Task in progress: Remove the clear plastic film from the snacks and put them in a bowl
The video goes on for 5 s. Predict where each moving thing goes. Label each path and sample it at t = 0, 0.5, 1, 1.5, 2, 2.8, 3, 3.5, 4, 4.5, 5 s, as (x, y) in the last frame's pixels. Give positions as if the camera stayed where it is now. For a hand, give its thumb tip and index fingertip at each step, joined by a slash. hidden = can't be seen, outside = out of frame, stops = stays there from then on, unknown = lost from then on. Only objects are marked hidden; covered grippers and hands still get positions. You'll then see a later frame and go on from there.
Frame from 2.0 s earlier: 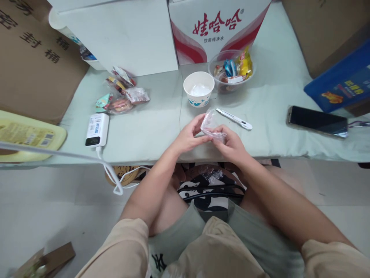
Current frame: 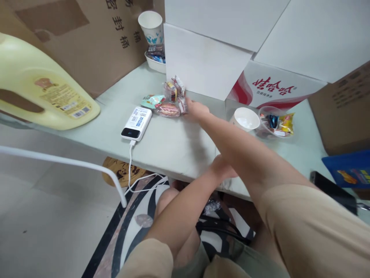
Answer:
brown snack packet: (183, 107) (249, 133) (250, 146) (242, 141) (244, 145) (236, 130) (245, 154) (230, 145) (243, 162) (248, 154) (252, 159)
clear plastic film: (183, 107) (248, 133) (249, 145) (241, 142) (243, 144) (235, 130) (243, 156) (229, 145) (236, 156) (243, 152) (250, 155)
white utility knife: (270, 162) (270, 162) (270, 162) (267, 157) (260, 157) (263, 156) (264, 155) (281, 164) (277, 163) stops
right hand: (186, 115)/(185, 101) (240, 140)/(248, 122) (244, 169)/(239, 157) (270, 162)/(267, 158) (261, 158)/(255, 156) (261, 159)/(256, 155) (269, 159)/(264, 154) (260, 160)/(256, 154) (253, 166)/(249, 160) (280, 165)/(276, 164) (259, 165)/(259, 157)

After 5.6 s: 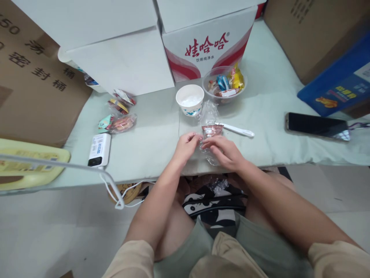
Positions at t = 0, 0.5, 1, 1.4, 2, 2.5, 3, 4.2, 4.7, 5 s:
brown snack packet: (212, 133) (211, 139) (214, 106) (216, 83) (211, 86) stops
clear plastic film: (209, 127) (192, 132) (187, 142) (169, 137) (159, 140) (189, 141) (197, 147) (199, 142) (193, 143) (197, 152)
left hand: (203, 133)/(202, 139) (173, 125)/(174, 135) (157, 126)/(157, 130) (149, 125)/(150, 128) (139, 122)/(142, 129) (158, 125)/(157, 129) (168, 131)/(162, 122) (174, 119)/(169, 124) (169, 124)/(166, 132) (182, 127)/(183, 133)
right hand: (210, 148)/(200, 144) (209, 138)/(209, 130) unknown

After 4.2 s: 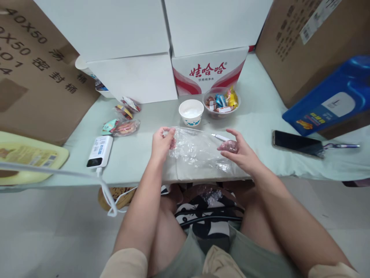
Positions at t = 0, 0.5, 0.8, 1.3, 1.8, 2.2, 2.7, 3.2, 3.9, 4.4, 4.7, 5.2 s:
clear plastic film: (198, 150) (192, 150) (196, 159) (202, 151) (199, 156) (199, 155) (195, 152) (197, 155) (199, 154) (193, 158) (197, 161) (202, 147)
left hand: (177, 127)/(172, 132) (172, 132)/(168, 139) (184, 135)/(184, 141) (174, 127)/(181, 136) (189, 137)/(190, 137) (196, 144)/(193, 142) (195, 143)/(194, 141) (195, 144)/(192, 139) (191, 145)/(189, 139) (193, 147)/(187, 136) (192, 148)/(187, 133) (193, 144)/(188, 146)
right hand: (220, 150)/(225, 131) (233, 140)/(238, 131) (207, 152)/(206, 137) (199, 147)/(204, 149) (206, 140)/(209, 149) (208, 142)/(205, 138) (206, 148)/(208, 133) (209, 153)/(208, 137) (210, 151)/(211, 135) (201, 163)/(199, 147) (202, 151)/(204, 147) (210, 141)/(214, 142)

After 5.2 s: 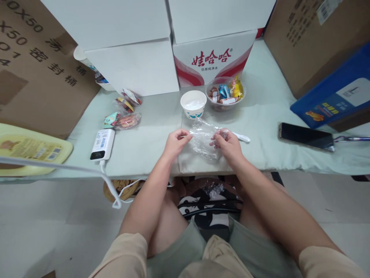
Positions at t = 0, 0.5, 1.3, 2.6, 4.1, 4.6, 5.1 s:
clear plastic film: (203, 140) (205, 141) (202, 136) (200, 146) (192, 106) hidden hidden
left hand: (195, 136)/(190, 138) (192, 135)/(187, 134) (199, 144)/(194, 134) (189, 138)/(191, 141) (168, 127)/(171, 130) (179, 135)/(169, 145) (187, 151)/(181, 153)
right hand: (212, 134)/(216, 135) (215, 133)/(219, 134) (210, 138)/(213, 139) (213, 138)/(212, 140) (192, 107)/(191, 106) (166, 104)/(165, 102) (135, 126)/(134, 123)

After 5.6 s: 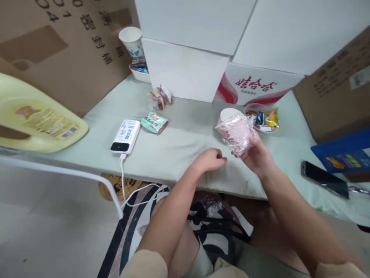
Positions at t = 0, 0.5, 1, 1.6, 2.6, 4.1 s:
pink snack packet: (237, 133) (227, 147) (219, 138) (214, 139) (229, 150) (236, 160)
clear plastic film: (237, 133) (226, 147) (218, 138) (212, 139) (215, 141) (227, 151)
white utility knife: (261, 157) (260, 156) (245, 149) (258, 148) (266, 152) (266, 152)
left hand: (225, 159)/(220, 163) (233, 158)/(226, 139) (217, 141)/(213, 126) (206, 139)/(205, 125) (204, 132)/(206, 133) (225, 155)/(221, 159)
right hand: (245, 137)/(239, 131) (258, 159)/(253, 152) (251, 153)/(241, 149) (264, 152)/(258, 149) (240, 155)/(237, 151) (226, 185)/(221, 186)

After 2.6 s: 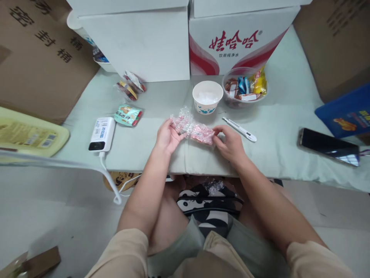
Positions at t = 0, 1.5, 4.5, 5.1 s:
pink snack packet: (202, 134) (200, 144) (245, 81) (245, 81)
clear plastic film: (188, 126) (197, 136) (175, 131) (177, 142)
left hand: (174, 119)/(175, 119) (195, 140)/(190, 145) (154, 114)/(153, 117) (139, 118)/(146, 133)
right hand: (215, 137)/(211, 133) (191, 173)/(186, 175) unknown

